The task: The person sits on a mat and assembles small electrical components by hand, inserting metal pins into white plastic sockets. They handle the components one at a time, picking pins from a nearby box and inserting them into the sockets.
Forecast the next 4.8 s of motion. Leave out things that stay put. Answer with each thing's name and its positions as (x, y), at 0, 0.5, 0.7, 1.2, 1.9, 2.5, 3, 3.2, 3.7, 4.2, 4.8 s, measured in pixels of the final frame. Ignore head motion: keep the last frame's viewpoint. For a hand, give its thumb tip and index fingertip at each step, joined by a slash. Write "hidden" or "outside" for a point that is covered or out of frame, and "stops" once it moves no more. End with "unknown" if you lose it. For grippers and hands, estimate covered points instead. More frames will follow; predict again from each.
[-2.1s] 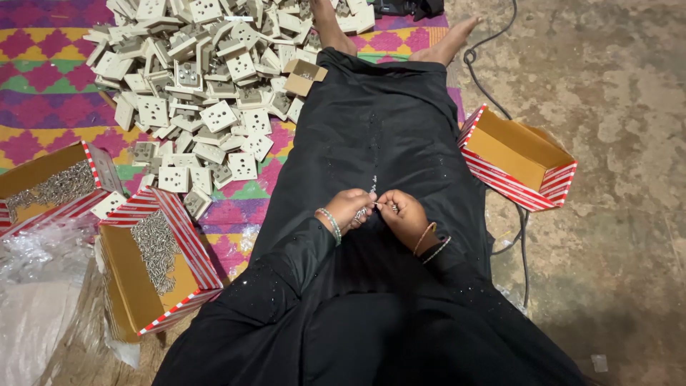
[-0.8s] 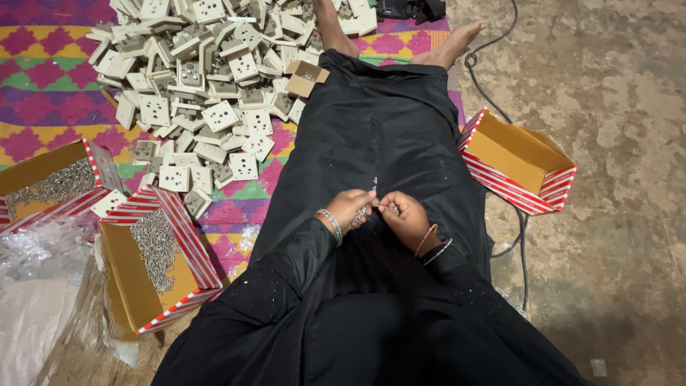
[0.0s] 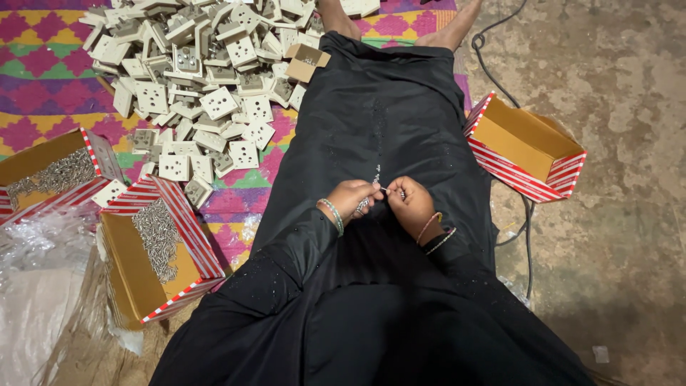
small bunch of assembled metal pins: (402, 194) (416, 184) (410, 189) (393, 202) (393, 202) (398, 194) stops
right hand: (390, 191)/(390, 191) (422, 182)/(421, 179) (401, 181)/(396, 185) (379, 200)/(377, 195) (378, 203)/(378, 201) (382, 194)/(383, 192) (384, 193)/(384, 190) (383, 194)/(384, 192) (385, 194)/(385, 192) stops

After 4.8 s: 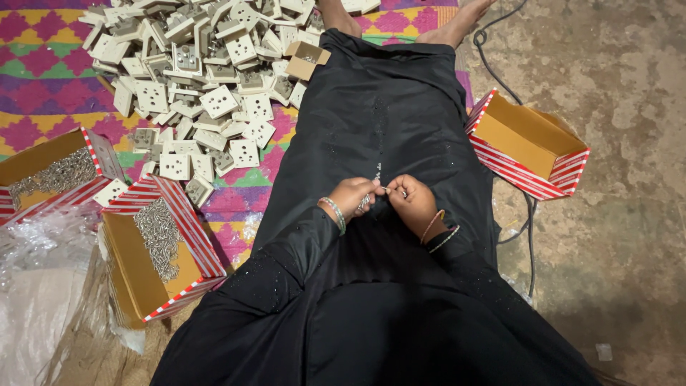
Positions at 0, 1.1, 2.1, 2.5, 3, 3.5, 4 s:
handful of small metal pins: (364, 202) (380, 200) hidden hidden hidden (351, 207) hidden
small bunch of assembled metal pins: (402, 191) hidden (245, 211) hidden hidden hidden hidden
left hand: (376, 180)/(380, 193) (391, 183)/(388, 195) (397, 183)/(400, 193) (399, 182)/(401, 193) (396, 184)/(397, 196) (364, 188)/(365, 200) (355, 179)/(364, 192)
right hand: (390, 191)/(390, 190) (429, 161)/(424, 175) (241, 191)/(231, 197) (146, 217)/(150, 217) (61, 338)/(56, 308) unknown

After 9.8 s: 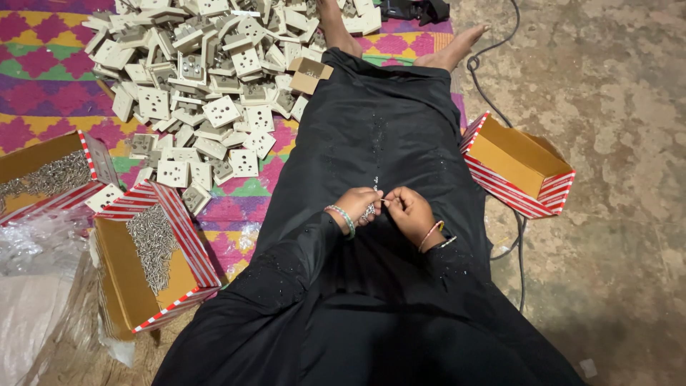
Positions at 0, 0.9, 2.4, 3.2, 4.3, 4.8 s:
handful of small metal pins: (369, 211) (369, 206) (371, 210) (371, 209) (378, 198) (382, 196)
left hand: (381, 192)/(379, 203) (377, 182)/(381, 199) (384, 195)/(385, 199) (382, 197)/(382, 202) (395, 181)/(393, 187) (392, 181)/(392, 184)
right hand: (389, 201)/(389, 200) (401, 196)/(399, 194) (391, 200)/(391, 200) (390, 203)/(390, 198) (402, 195)/(403, 191) (405, 188)/(405, 185)

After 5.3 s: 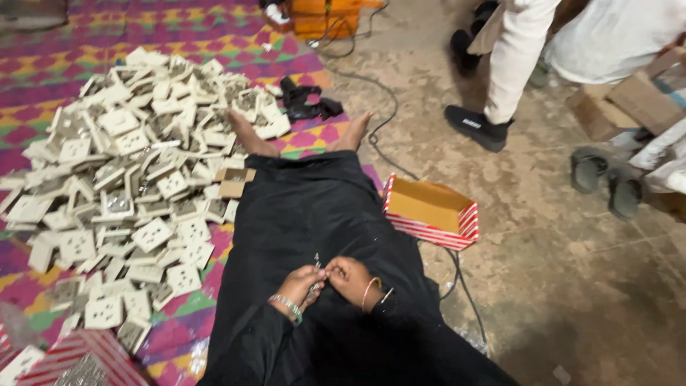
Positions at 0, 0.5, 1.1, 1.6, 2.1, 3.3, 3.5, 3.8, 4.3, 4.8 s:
handful of small metal pins: (314, 288) (315, 292) (312, 294) (311, 298) (312, 297) (309, 274) (307, 276) (305, 271) (303, 272) (304, 265)
left hand: (321, 270)/(322, 276) (320, 268)/(325, 279) (316, 268)/(323, 281) (321, 273)/(321, 283) (319, 272)/(320, 286) (305, 248)/(313, 260) (307, 250)/(314, 263) (305, 249)/(314, 262) (303, 250)/(313, 264) (301, 240)/(312, 254)
right hand: (328, 273)/(328, 273) (332, 274)/(332, 274) (333, 275)/(333, 274) (330, 280)/(330, 279) (331, 283)/(331, 283) (338, 224)/(336, 221) (337, 190)/(335, 186) (318, 180)/(326, 172) (330, 149)/(335, 147) (354, 183)/(352, 180)

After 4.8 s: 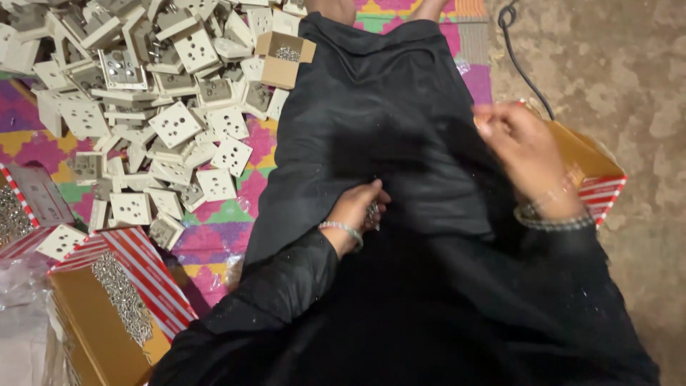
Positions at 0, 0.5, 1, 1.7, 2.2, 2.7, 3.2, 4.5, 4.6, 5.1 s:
handful of small metal pins: (372, 212) (374, 218) (381, 232) (383, 227) (376, 224) stops
left hand: (376, 181)/(385, 200) (377, 183)/(395, 207) (394, 194)/(401, 219) (399, 213)/(398, 213) (392, 208)/(394, 209) (392, 205)/(391, 210) (392, 206)/(392, 211) (393, 204)/(392, 211) stops
right hand: (485, 128)/(481, 117) (397, 221)/(393, 207) (390, 220)/(392, 217) (400, 207)/(396, 205) (399, 215)/(401, 210) (401, 214)/(401, 210) stops

